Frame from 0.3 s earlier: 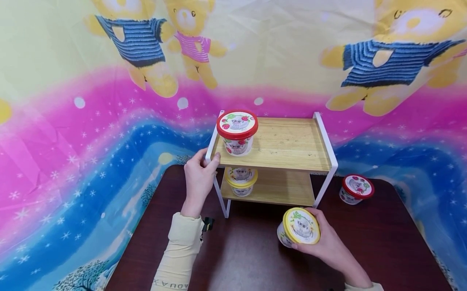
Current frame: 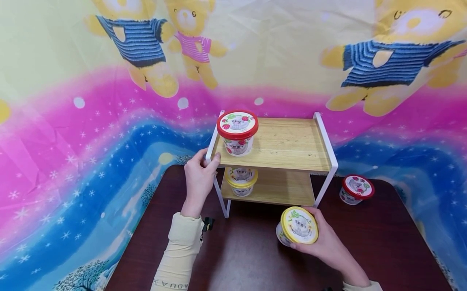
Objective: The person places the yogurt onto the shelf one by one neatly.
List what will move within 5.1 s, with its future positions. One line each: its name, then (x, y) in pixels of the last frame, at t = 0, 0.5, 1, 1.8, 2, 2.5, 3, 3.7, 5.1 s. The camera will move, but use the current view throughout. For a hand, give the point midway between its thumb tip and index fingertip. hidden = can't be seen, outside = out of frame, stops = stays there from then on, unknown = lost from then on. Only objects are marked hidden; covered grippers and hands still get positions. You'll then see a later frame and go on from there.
yellow-lidded yogurt cup: (297, 227) (295, 225) (295, 221) (292, 212) (292, 210) (291, 207) (289, 203) (287, 192) (288, 184)
right hand: (300, 225) (298, 223) (299, 218) (296, 211) (296, 208) (296, 206) (295, 201) (293, 190) (293, 180)

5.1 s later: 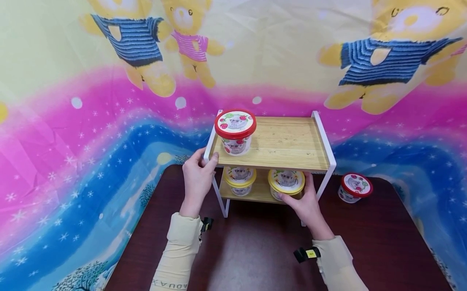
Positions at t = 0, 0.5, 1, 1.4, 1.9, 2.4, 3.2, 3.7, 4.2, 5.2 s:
right hand: (291, 179) (292, 178) (293, 177) (293, 176) (293, 175) (295, 175) (298, 179) (300, 185) (306, 192) (328, 193)

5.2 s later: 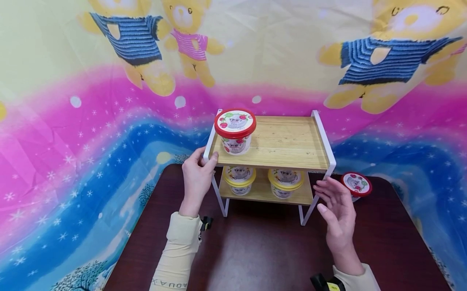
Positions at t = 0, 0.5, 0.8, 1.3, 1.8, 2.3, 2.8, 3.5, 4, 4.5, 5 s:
right hand: (328, 193) (338, 191) (343, 191) (347, 191) (348, 191) (349, 192) (352, 193) (359, 189) (366, 182) (372, 172) (376, 164)

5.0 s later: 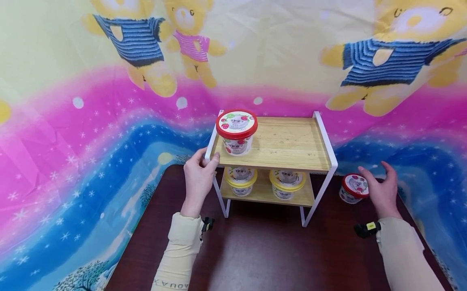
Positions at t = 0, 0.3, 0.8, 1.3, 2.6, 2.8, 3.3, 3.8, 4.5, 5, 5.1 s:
right hand: (378, 165) (377, 164) (376, 167) (368, 173) (365, 186) (365, 188) (364, 189) (363, 191) (367, 187) (365, 181) (364, 180)

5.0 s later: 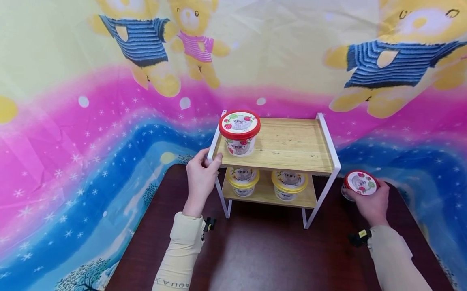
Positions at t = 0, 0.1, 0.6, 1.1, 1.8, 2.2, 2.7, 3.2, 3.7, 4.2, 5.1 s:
red-lidded strawberry yogurt cup: (359, 187) (358, 185) (359, 181) (358, 178) (359, 173) (361, 171) (363, 168) (365, 166) (367, 164) (370, 162) (376, 163)
right hand: (368, 183) (367, 182) (367, 177) (367, 174) (368, 168) (370, 165) (371, 161) (372, 158) (375, 155) (378, 154) (384, 154)

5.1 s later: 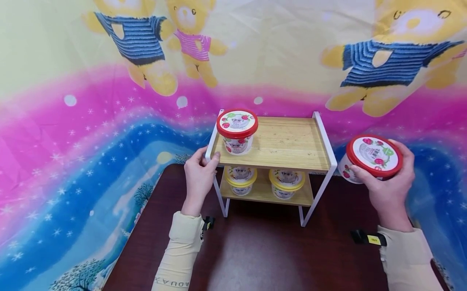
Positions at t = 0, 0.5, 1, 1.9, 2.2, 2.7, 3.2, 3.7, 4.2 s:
red-lidded strawberry yogurt cup: (371, 161) (374, 161) (377, 162) (377, 165) (376, 167) (371, 170) (362, 172) (350, 173) (342, 170)
right hand: (378, 152) (384, 151) (384, 152) (384, 154) (382, 155) (377, 159) (368, 162) (355, 165) (348, 162)

